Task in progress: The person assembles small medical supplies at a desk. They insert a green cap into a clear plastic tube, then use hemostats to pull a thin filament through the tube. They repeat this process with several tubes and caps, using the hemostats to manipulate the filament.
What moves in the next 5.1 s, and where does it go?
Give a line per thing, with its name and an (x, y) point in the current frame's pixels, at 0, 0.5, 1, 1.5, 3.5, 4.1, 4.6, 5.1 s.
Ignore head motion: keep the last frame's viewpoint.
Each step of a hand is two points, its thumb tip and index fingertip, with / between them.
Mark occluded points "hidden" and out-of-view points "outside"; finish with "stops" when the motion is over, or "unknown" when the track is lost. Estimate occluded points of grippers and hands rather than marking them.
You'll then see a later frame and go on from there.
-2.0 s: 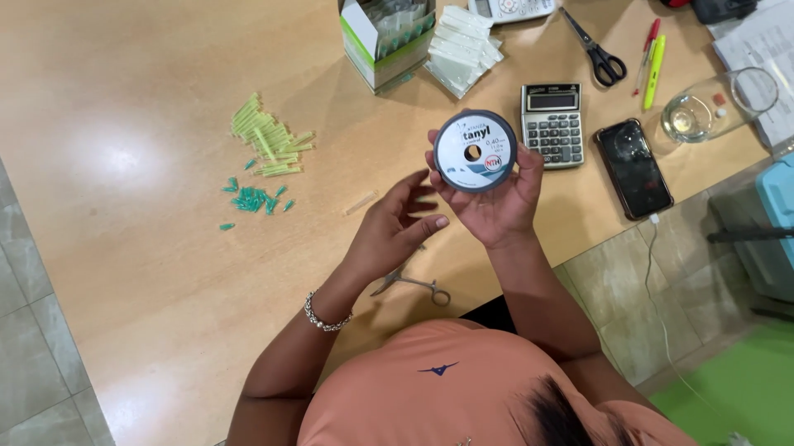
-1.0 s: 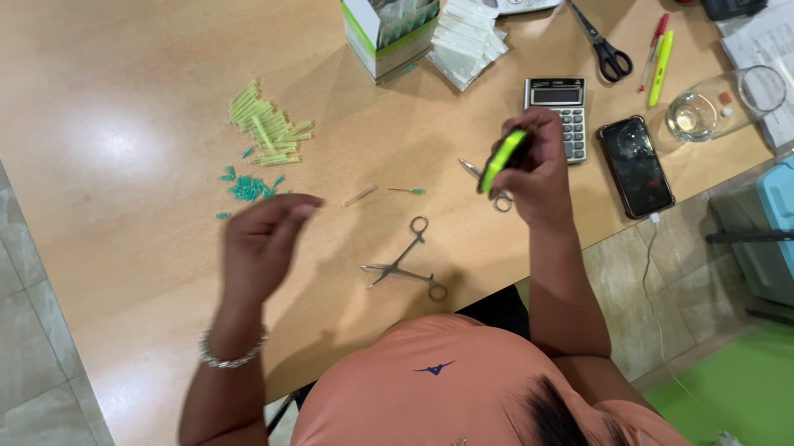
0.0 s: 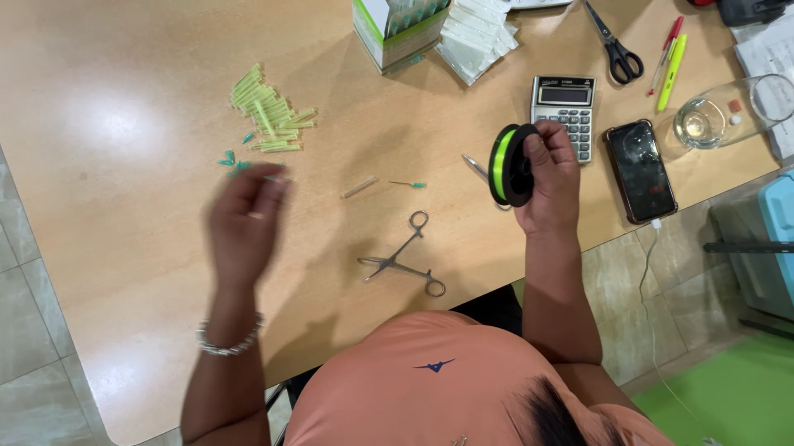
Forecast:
black spool of green nylon line: (514, 165) (489, 169) (481, 172) (472, 174) (496, 140) (504, 137) (480, 113) (477, 117)
left hand: (277, 181)/(277, 167) (452, 216)/(433, 185) (438, 206)/(440, 202) (425, 204)/(436, 197) unknown
right hand: (528, 135)/(536, 135) (504, 141)/(518, 141) (497, 145)/(511, 145) (485, 150)/(499, 150) (470, 151)/(479, 150) (478, 148)/(490, 144) (471, 121)/(504, 113) (494, 181)/(519, 151)

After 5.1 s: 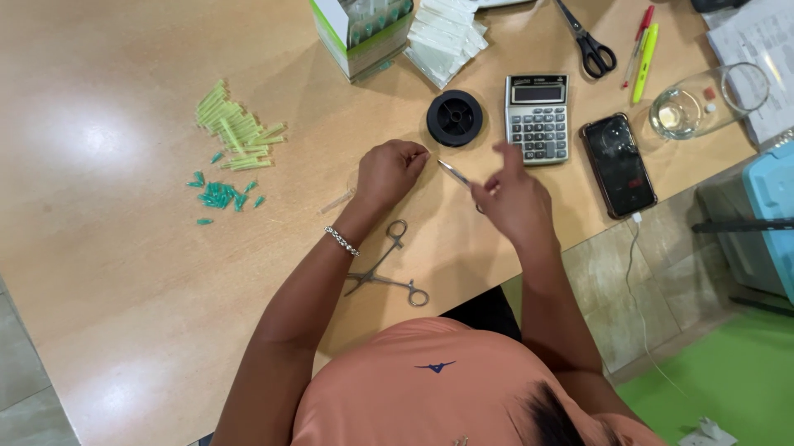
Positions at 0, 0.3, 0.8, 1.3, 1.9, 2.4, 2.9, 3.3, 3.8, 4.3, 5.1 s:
small steel scissors: (465, 182) (471, 194) (458, 197) (446, 187) (459, 196) stops
needle with green hub: (380, 200) (380, 200) (380, 200) (380, 200) (380, 200) hidden hidden hidden (266, 191) (255, 200) (254, 199)
length of thin nylon filament: hidden hidden hidden (433, 155) (376, 178) (406, 227) (535, 178) (450, 164) (291, 212) (295, 221) (286, 223)
left hand: (427, 157)/(426, 154) (427, 157)/(427, 154) (428, 157)/(428, 155) (428, 157)/(430, 154) (373, 185)/(377, 177) (408, 232)/(415, 225) (393, 212)/(396, 203) (357, 197)/(356, 191) (264, 200)/(257, 190) (250, 209)/(243, 195) (250, 209)/(247, 205)
right hand: (474, 184)/(497, 151) (489, 213)/(493, 190) (451, 201)/(457, 213) (434, 197)/(442, 203) (458, 216)/(465, 201) (407, 235)/(416, 221) (531, 181)/(535, 182) (453, 169)/(457, 166) (299, 208)/(301, 206) (303, 216)/(302, 216) (304, 218)/(304, 223)

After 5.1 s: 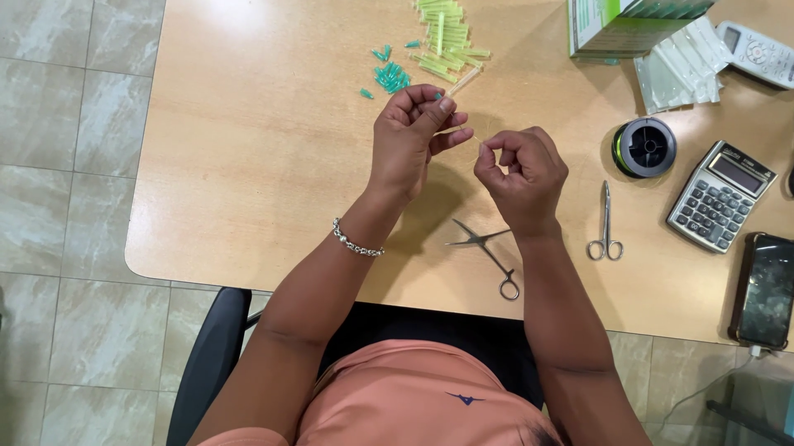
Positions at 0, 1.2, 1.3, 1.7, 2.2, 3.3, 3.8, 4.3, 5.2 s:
needle with green hub: (440, 98) (444, 102) (444, 102) (445, 102) (442, 101) (447, 106) (442, 101) (494, 149) (494, 149)
length of thin nylon filament: (470, 134) (468, 135) (468, 135) (469, 135) (463, 131) (464, 134) (463, 130) (494, 162) (489, 190)
left hand: (445, 100)/(440, 96) (450, 102)/(444, 100) (450, 102)/(443, 99) (451, 103)/(444, 101) (449, 102)/(441, 99) (456, 110)/(445, 103) (452, 106)/(440, 101) (496, 152)/(491, 144) (498, 159)/(494, 149)
right hand: (487, 141)/(490, 144) (485, 144)/(487, 148) (486, 145)/(487, 149) (486, 144)/(486, 148) (472, 139)/(477, 134) (464, 150)/(481, 139) (479, 143)/(487, 151) (499, 131)/(502, 126) (500, 136)/(492, 130)

